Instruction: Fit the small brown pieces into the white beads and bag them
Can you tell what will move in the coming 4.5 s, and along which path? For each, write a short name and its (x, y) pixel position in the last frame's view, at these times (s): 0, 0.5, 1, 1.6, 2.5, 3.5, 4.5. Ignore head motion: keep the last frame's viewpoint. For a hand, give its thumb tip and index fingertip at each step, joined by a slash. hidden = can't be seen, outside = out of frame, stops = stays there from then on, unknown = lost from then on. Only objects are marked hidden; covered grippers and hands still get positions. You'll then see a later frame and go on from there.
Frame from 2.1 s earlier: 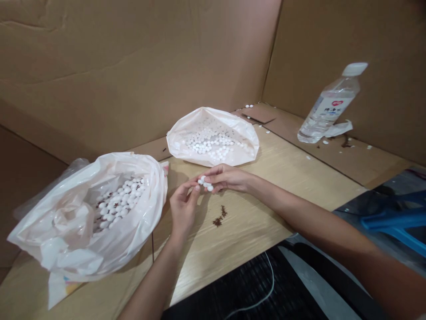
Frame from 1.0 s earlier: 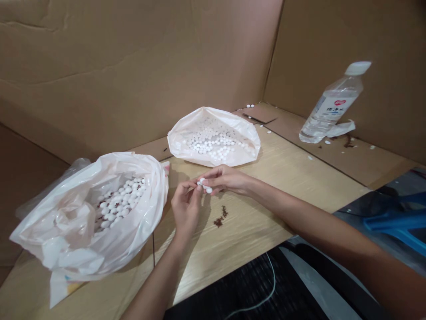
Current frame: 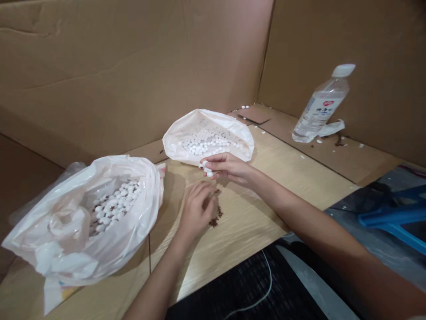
cluster of white beads on brown stems: (207, 169) (206, 169) (206, 170) (206, 170) (200, 182) (200, 184) (201, 189)
left hand: (213, 196)/(218, 191) (212, 196)/(219, 197) (212, 197)/(217, 193) (211, 197)/(217, 198) (202, 192)/(199, 188) (194, 189)/(193, 184) (199, 191)/(200, 190)
right hand: (203, 167)/(201, 165) (202, 168)/(200, 165) (202, 170)/(200, 167) (202, 169)/(200, 168) (199, 181)/(194, 177) (198, 184)/(193, 181) (197, 189)/(190, 186)

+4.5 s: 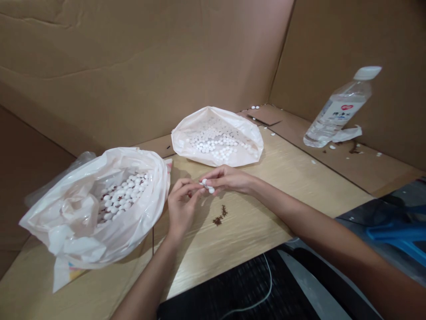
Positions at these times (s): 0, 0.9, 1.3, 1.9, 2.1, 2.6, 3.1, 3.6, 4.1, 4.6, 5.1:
cluster of white beads on brown stems: (208, 186) (209, 188) (210, 190) (207, 188) (211, 175) (212, 171) (206, 183) (204, 187) (203, 190) stops
left hand: (205, 188)/(206, 187) (207, 189)/(206, 178) (207, 190)/(207, 183) (203, 189)/(202, 180) (197, 195)/(202, 187) (198, 198)/(205, 201) (203, 190)/(205, 191) (204, 191)/(202, 193) (204, 191)/(195, 194) (204, 192)/(194, 192) (202, 191)/(194, 186)
right hand: (203, 185)/(196, 182) (205, 189)/(199, 188) (206, 191)/(199, 189) (205, 189)/(199, 186) (208, 175)/(203, 172) (211, 169)/(206, 168) (206, 179)/(200, 178) (205, 185)/(199, 182) (202, 189)/(197, 185) (201, 189)/(196, 185) (200, 191)/(194, 187)

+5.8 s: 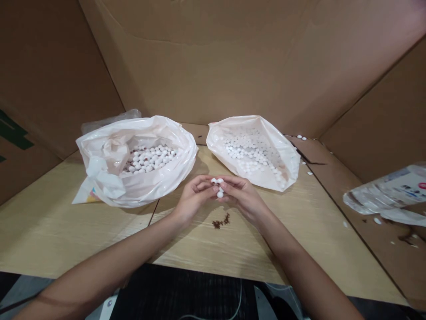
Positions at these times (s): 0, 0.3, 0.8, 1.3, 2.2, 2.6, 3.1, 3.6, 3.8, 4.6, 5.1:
cluster of white beads on brown stems: (218, 186) (222, 183) (228, 179) (228, 178) (229, 180) (229, 181) (229, 181) (228, 181) (228, 181) (226, 182) (225, 183)
left hand: (220, 189)/(216, 181) (218, 186)/(214, 177) (216, 182)/(217, 177) (213, 178)/(214, 176) (215, 182)/(217, 178) (215, 182)/(216, 179) (215, 181)/(217, 179) (214, 180)/(216, 179) (214, 181)/(216, 179) (215, 183)/(218, 178) (216, 185)/(218, 177)
right hand: (219, 185)/(215, 179) (223, 181)/(219, 175) (229, 176)/(225, 171) (231, 175)/(226, 171) (230, 177)/(225, 172) (230, 177)/(225, 174) (230, 178)/(226, 173) (230, 178)/(225, 173) (230, 178)/(224, 173) (227, 179)/(223, 174) (226, 180)/(221, 175)

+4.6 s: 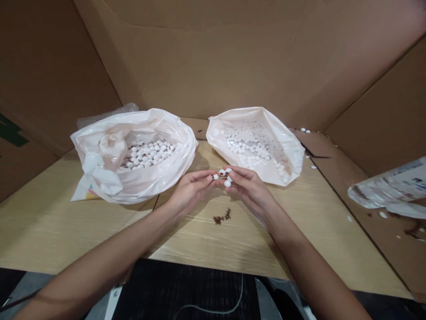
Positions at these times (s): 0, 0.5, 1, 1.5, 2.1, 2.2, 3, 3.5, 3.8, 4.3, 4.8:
right hand: (228, 174)/(223, 169) (226, 175)/(221, 169) (231, 171)/(227, 167) (231, 172)/(227, 166) (231, 171)/(227, 166) (231, 171)/(227, 166) (224, 176)/(219, 172) (225, 176)/(222, 171) (224, 179)/(221, 174) (225, 187)/(218, 178) (218, 184)/(214, 175)

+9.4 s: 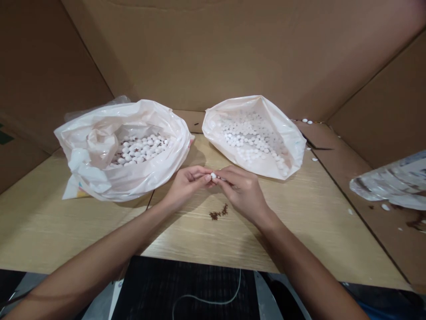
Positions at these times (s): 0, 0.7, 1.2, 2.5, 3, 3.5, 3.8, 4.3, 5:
cluster of white beads on brown stems: (215, 178) (218, 171) (222, 173) (224, 175) (219, 176) (218, 179) stops
left hand: (214, 178)/(215, 175) (216, 177)/(215, 172) (210, 196)/(220, 197) (215, 182)/(215, 182) (217, 185)/(218, 180) (218, 183)/(217, 180) (218, 184)/(216, 179) (218, 183)/(219, 178) (218, 183)/(217, 181)
right hand: (218, 178)/(210, 179) (222, 172)/(215, 171) (229, 170)/(224, 169) (228, 160)/(224, 171) (217, 169)/(219, 177) (215, 173)/(219, 179) (215, 172)/(220, 179) (214, 174)/(220, 180) (213, 175)/(219, 183)

